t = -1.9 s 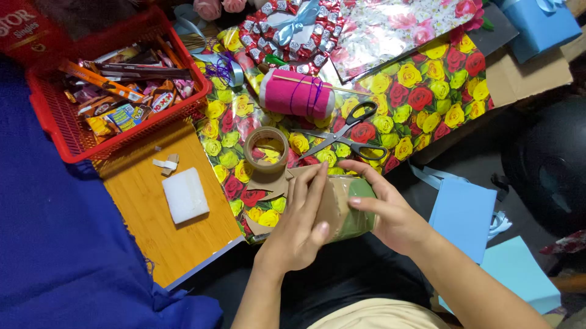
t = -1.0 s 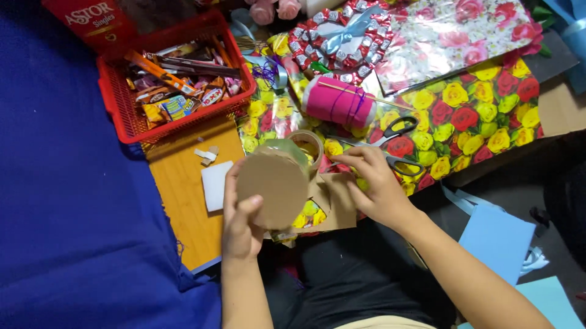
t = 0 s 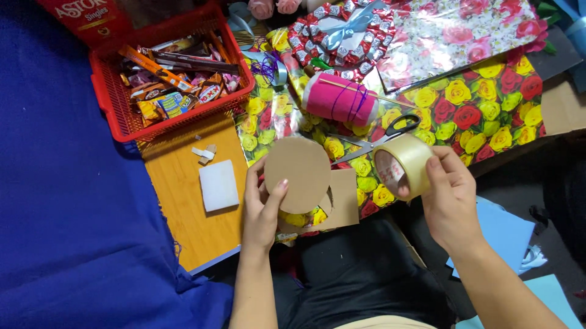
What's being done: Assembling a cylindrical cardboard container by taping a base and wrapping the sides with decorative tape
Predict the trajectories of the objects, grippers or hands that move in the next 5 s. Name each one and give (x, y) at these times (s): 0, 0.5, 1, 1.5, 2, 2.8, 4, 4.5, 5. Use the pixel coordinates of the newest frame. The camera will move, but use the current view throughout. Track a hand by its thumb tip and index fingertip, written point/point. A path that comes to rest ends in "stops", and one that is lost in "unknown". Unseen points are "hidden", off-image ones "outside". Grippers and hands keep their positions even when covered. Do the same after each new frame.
roll of clear packing tape: (404, 166) (390, 168) (370, 188) (360, 204) (361, 215) (358, 232) (351, 232) (361, 238) (359, 234)
left hand: (285, 181)/(268, 158) (278, 174)/(263, 160) (375, 231)/(354, 202) (376, 235)/(351, 235) (381, 242)/(361, 236) (375, 244)/(376, 211) (366, 229)/(364, 213) (369, 226)/(378, 213) (363, 229)/(370, 211)
right hand: (434, 157)/(420, 155) (408, 189)/(406, 156) (390, 198)/(380, 172) (369, 222)/(375, 197) (382, 209)/(383, 206) (394, 214)/(378, 210) (376, 214)/(372, 202) (383, 207)/(382, 167) (379, 213)/(380, 179)

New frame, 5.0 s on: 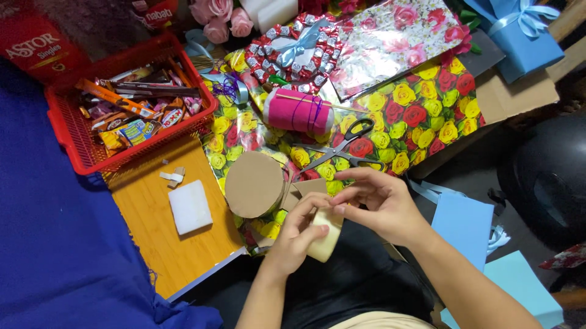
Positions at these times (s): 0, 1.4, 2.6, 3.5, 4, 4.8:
roll of clear packing tape: (323, 234) (311, 230) (324, 255) (304, 255) (311, 257) (315, 252)
black-handled scissors: (335, 152) (374, 151) (365, 179) (397, 245) (378, 248) (394, 219)
left hand: (326, 228)/(330, 211) (309, 201)/(323, 192) (336, 243)/(338, 227) (302, 228)/(313, 229) (308, 231)/(322, 225) (308, 225)/(327, 219)
right hand: (337, 211)/(335, 179) (385, 169)/(368, 136) (339, 219)/(346, 192) (400, 275)/(373, 241) (383, 285)/(372, 247) (387, 242)/(379, 221)

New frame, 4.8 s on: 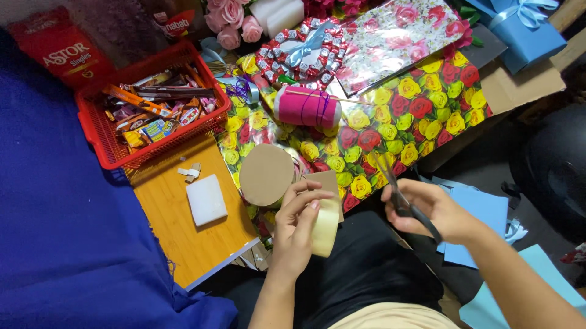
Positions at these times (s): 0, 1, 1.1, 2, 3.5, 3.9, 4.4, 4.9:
roll of clear packing tape: (323, 228) (344, 226) (346, 233) (346, 238) (346, 236) stops
black-handled scissors: (399, 196) (366, 193) (364, 196) (362, 204) (385, 210) (367, 212) (369, 212) (377, 207)
left hand: (315, 202)/(334, 196) (344, 222)/(340, 199) (343, 221)/(339, 212) (334, 229)/(325, 221) (346, 222)/(346, 222) (346, 224)/(348, 219) (347, 220)/(347, 214) (348, 209)/(338, 217)
right hand: (393, 221)/(385, 202) (349, 229)/(352, 206) (349, 233)/(351, 211) (350, 237)/(351, 212) (409, 230)/(387, 200) (383, 230)/(368, 202) (387, 226)/(378, 205) (400, 233)/(383, 199)

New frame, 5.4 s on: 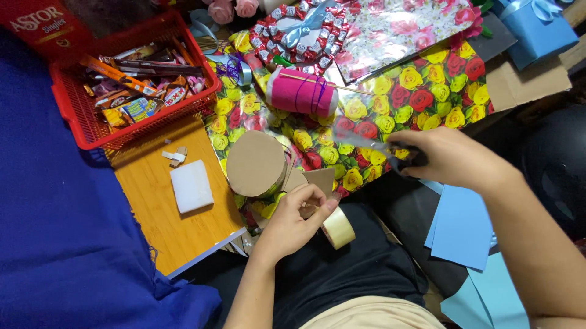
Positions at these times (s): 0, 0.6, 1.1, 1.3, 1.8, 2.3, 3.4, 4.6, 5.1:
green and brown cylindrical cardboard container: (256, 165) (256, 165) (256, 165) (256, 165) (256, 165) (256, 165) (272, 176) (299, 206) (295, 197)
roll of clear packing tape: (337, 227) (337, 227) (337, 227) (334, 226) (337, 236) (336, 205) (347, 117) stops
black-handled scissors: (380, 148) (331, 141) (311, 139) stops
cut strip of clear tape: (333, 198) (330, 199) (333, 195) (336, 179) (350, 172) (347, 154) hidden hidden (320, 173)
left hand: (335, 201)/(323, 211) (332, 201)/(327, 210) (335, 206)/(325, 208) (349, 247)/(336, 211) (345, 262)/(335, 227) (341, 221)/(323, 194) (289, 208)/(231, 162) (285, 232)/(275, 161) (287, 217)/(270, 155)
right hand: (406, 174)/(390, 140) (345, 150)/(339, 146) (332, 191)/(327, 198) (343, 168)/(338, 170) (360, 174)/(354, 168) (347, 230)/(347, 153) (336, 144)/(350, 108) (322, 234)/(321, 147) (330, 183)/(333, 154)

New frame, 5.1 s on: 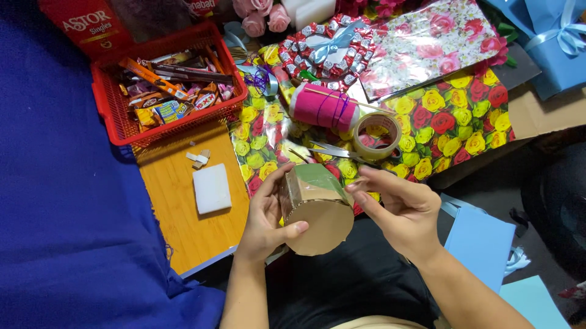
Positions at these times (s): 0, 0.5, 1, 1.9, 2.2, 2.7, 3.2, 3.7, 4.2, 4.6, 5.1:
green and brown cylindrical cardboard container: (317, 209) (313, 204) (314, 204) (324, 219) (323, 217) (322, 220) (276, 194) (238, 224) (294, 218) (311, 227) (317, 228)
cut strip of clear tape: (346, 187) (340, 194) (340, 186) hidden hidden hidden hidden hidden hidden (353, 160) (355, 178)
left hand: (310, 228)/(295, 165) (310, 223)/(289, 164) (307, 223)/(289, 163) (314, 246)/(306, 174) (312, 240)/(301, 171) (308, 239)/(308, 191) (267, 190)/(293, 152) (232, 203)/(272, 165) (250, 213)/(281, 162) (267, 249)/(282, 173) (286, 250)/(301, 185)
right hand: (355, 198)/(361, 170) (353, 199)/(357, 193) (352, 191)/(371, 156) (339, 204)/(346, 151) (338, 200)/(348, 149) (339, 202)/(346, 151) (357, 173)/(359, 140) (368, 172)/(375, 164) (363, 182)/(363, 160) (347, 205)/(367, 157) (338, 217)/(350, 178)

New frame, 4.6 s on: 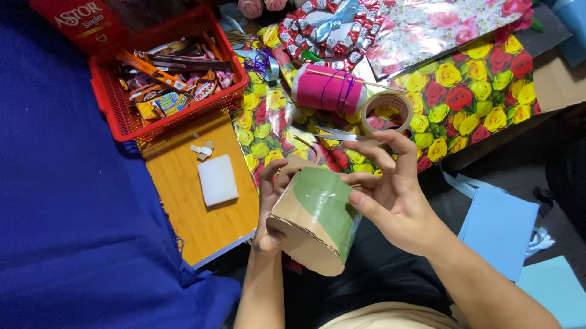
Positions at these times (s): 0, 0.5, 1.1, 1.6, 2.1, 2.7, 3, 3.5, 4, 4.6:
green and brown cylindrical cardboard container: (316, 219) (322, 220) (309, 196) (317, 193) (318, 190) (318, 190) (317, 191) (319, 192) (317, 190) (314, 190)
cut strip of clear tape: (359, 146) (363, 165) (367, 163) (339, 181) (336, 177) hidden hidden hidden hidden hidden
left hand: (271, 244)/(284, 163) (291, 244)/(305, 175) (291, 212)/(289, 163) (302, 207)/(296, 159) (311, 206)/(295, 160) (307, 205)/(292, 159) (314, 204)/(296, 159) (314, 207)/(296, 162) (305, 199)/(291, 158) (307, 207)/(290, 162)
right hand: (354, 194)/(374, 142) (345, 208)/(358, 165) (375, 162)/(370, 155) (341, 184)/(347, 175) (334, 178)/(347, 167) (354, 192)/(379, 175) (338, 203)/(339, 174) (342, 195)/(332, 159) (317, 195)/(325, 156) (322, 189)/(326, 163)

